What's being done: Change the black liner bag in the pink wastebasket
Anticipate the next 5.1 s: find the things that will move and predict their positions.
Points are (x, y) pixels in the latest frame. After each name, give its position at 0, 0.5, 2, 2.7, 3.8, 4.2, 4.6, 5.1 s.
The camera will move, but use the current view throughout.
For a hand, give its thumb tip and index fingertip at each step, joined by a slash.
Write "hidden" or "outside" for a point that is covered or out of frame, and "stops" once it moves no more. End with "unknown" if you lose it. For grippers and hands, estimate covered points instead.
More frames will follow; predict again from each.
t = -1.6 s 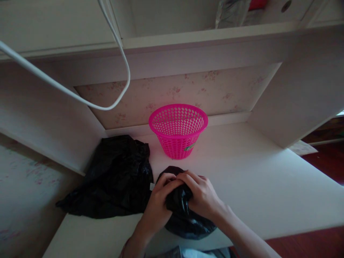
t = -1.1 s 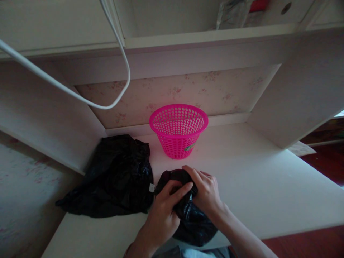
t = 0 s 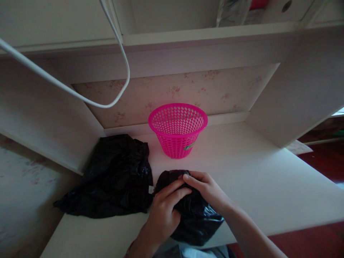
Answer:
small filled black trash bag: (192, 211) (196, 202) (197, 197) (229, 180) (249, 152) stops
empty black liner bag: (113, 180) (113, 180) (113, 180) (113, 180) (113, 180) (115, 181) (136, 199) (141, 202)
left hand: (169, 207)/(191, 190) (178, 203)/(195, 198) (203, 157)/(204, 164) (211, 204)/(209, 184) (149, 199)/(151, 199) (141, 195)/(143, 188) (116, 190)/(115, 184) (128, 194)/(121, 185)
right hand: (184, 176)/(180, 181) (191, 151)/(189, 161) (202, 191)/(202, 169) (243, 160)/(238, 158) unknown

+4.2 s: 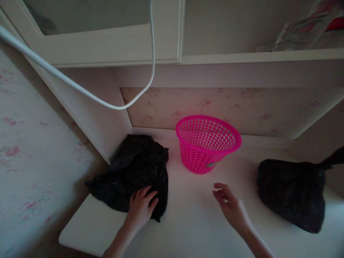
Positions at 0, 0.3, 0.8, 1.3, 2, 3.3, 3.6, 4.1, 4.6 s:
empty black liner bag: (135, 177) (152, 202) (155, 206) (157, 199) (159, 204) (143, 120) (160, 125) (181, 130) (199, 135)
pink plastic wastebasket: (206, 143) (206, 143) (206, 143) (206, 143) (206, 143) (213, 170) (218, 179) stops
left hand: (155, 198)/(158, 192) (137, 187)/(136, 181) (143, 193)/(139, 182) (145, 195)/(136, 180) (160, 201)/(161, 199) (149, 108)/(151, 107) unknown
right hand: (216, 192)/(215, 188) (179, 188)/(181, 180) (183, 171)/(183, 175) (229, 164)/(226, 161) (160, 211)/(156, 203) (211, 199)/(204, 193) (243, 174)/(231, 158) (207, 182)/(203, 183) (230, 141)/(244, 122)

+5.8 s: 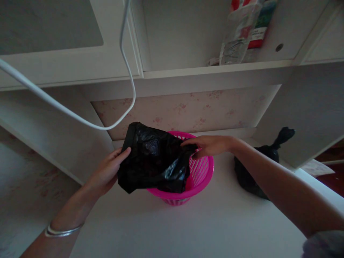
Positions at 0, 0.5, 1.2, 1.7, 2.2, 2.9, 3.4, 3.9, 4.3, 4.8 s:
empty black liner bag: (156, 159) (173, 166) (177, 169) (174, 170) (177, 166) (175, 160) (180, 162) (180, 169) (178, 174) (180, 172)
left hand: (134, 150)/(137, 148) (131, 174)/(130, 176) (141, 178)/(140, 173) (144, 144)/(144, 144) (152, 144)/(151, 147) (160, 202)/(169, 173) (154, 190)/(169, 182) (161, 197)/(174, 210) (129, 179)/(157, 174) (173, 200)/(179, 203)
right hand: (195, 160)/(181, 151) (230, 151)/(233, 154) (212, 162)/(211, 147) (197, 138)/(196, 137) (191, 141)/(190, 144) (185, 207)/(172, 178) (198, 196)/(186, 189) (214, 219)/(188, 199) (209, 203)/(188, 187) (212, 225)/(191, 201)

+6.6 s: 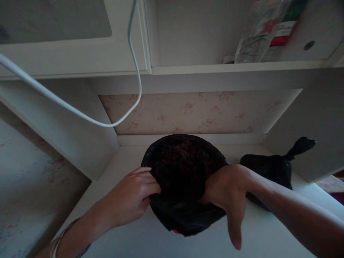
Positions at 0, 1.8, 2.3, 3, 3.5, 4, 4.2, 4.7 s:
empty black liner bag: (184, 181) (181, 176) (181, 182) (182, 180) (181, 176) (180, 172) (182, 173) (185, 173)
left hand: (146, 192)/(156, 203) (194, 239)/(197, 216) (158, 202)/(152, 208) (157, 183)/(152, 199) (172, 187)/(165, 204) (184, 196)/(179, 208) (177, 187)/(171, 204) (135, 190)/(143, 197)

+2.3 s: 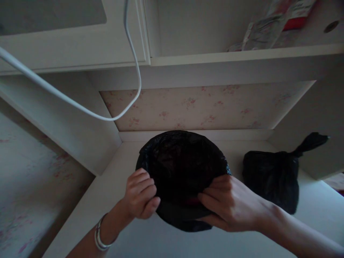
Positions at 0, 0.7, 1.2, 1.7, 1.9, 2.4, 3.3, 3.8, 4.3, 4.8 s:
empty black liner bag: (183, 178) (184, 177) (183, 172) (182, 168) (184, 169) (187, 169) stops
left hand: (159, 198)/(153, 203) (158, 179)/(154, 195) (173, 183)/(167, 200) (186, 193)/(180, 204) (178, 183)/(172, 200) (137, 185)/(144, 193) (159, 190)/(159, 193) (160, 191)/(160, 197) unknown
right hand: (198, 213)/(206, 206) (200, 204)/(207, 199) (194, 215)/(197, 202) (192, 211)/(197, 203) (201, 207)/(206, 197) (239, 201)/(232, 197) (209, 200)/(207, 206) (208, 200)/(208, 208) (208, 199)/(207, 207) (211, 194)/(206, 189)

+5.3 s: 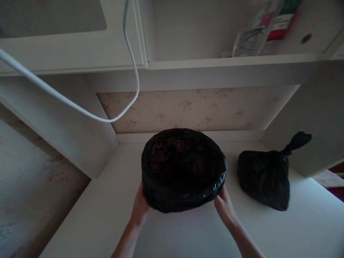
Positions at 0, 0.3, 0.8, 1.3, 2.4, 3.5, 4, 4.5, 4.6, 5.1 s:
empty black liner bag: (183, 170) (183, 170) (185, 160) (184, 157) (185, 141) hidden hidden (128, 168) (128, 168) hidden
left hand: (157, 189)/(154, 174) (152, 191)/(132, 167) (144, 168)/(148, 161) (145, 147)/(146, 145) (138, 149)/(137, 137) unknown
right hand: (209, 186)/(209, 174) (217, 185)/(232, 165) (230, 162)/(226, 158) (224, 138)/(221, 139) (202, 95)/(205, 100) (218, 177)/(221, 183) (259, 164)/(248, 163) (195, 222)/(195, 235) (186, 223)/(188, 236) (182, 217)/(183, 228)

